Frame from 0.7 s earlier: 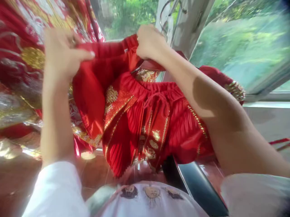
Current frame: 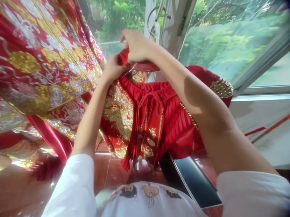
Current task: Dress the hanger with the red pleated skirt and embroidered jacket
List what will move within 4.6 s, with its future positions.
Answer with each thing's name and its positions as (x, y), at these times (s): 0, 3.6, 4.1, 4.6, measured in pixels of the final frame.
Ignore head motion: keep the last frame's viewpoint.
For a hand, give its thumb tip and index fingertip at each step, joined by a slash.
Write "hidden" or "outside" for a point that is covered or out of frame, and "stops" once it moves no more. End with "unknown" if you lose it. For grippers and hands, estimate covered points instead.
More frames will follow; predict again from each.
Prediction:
red jacket with gold embroidery: (117, 102) (150, 84) (159, 87) (158, 92)
left hand: (128, 67)/(129, 65) (179, 40)/(187, 31) (224, 60)/(224, 51) (214, 78)/(203, 75)
right hand: (131, 58)/(120, 42) (194, 49)/(193, 54) unknown

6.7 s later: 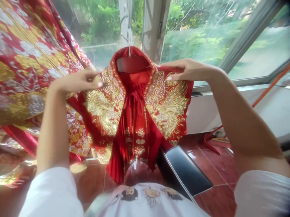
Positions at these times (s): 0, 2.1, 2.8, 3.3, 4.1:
red jacket with gold embroidery: (135, 102) (130, 100) (131, 102) (133, 102) (134, 99)
left hand: (106, 87)/(106, 84) (161, 124)/(141, 110) (157, 133)/(151, 137) (154, 138)/(153, 131) (120, 137)/(119, 134)
right hand: (163, 75)/(156, 70) (196, 102)/(194, 107) (165, 144)/(169, 137) (145, 141)/(145, 133) (162, 133)/(164, 129)

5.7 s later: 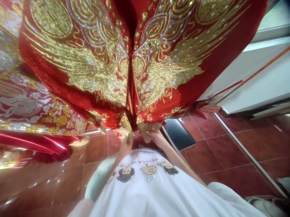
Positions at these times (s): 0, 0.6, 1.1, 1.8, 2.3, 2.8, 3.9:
red jacket with gold embroidery: (131, 66) (133, 68) (133, 71) (132, 71) (133, 72) (133, 74) (134, 74)
right hand: (147, 132)/(148, 126) (142, 133)/(144, 125) (140, 132)/(142, 126) (140, 130)/(142, 124) (141, 130)/(142, 125) (140, 130)/(142, 124) (142, 134)/(146, 139)

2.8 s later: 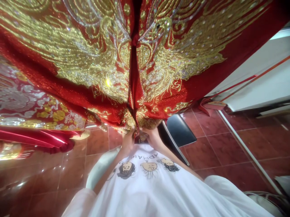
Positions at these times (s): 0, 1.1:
right hand: (140, 128)/(143, 121) (141, 131)/(146, 136)

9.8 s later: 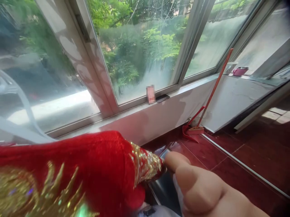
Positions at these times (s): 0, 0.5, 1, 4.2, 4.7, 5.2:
red jacket with gold embroidery: (77, 178) (77, 178) (77, 178) hidden outside hidden

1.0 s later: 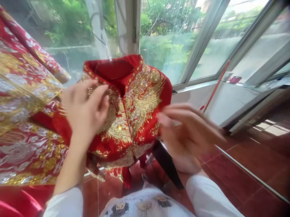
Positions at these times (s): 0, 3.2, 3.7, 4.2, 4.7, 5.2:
red jacket with gold embroidery: (125, 115) hidden (177, 169) (177, 178) stops
red pleated skirt: hidden (112, 123) (118, 124) (124, 131) (132, 141) (132, 141)
left hand: (101, 101)/(105, 88) (70, 143)/(52, 137) (125, 126)/(119, 125) unknown

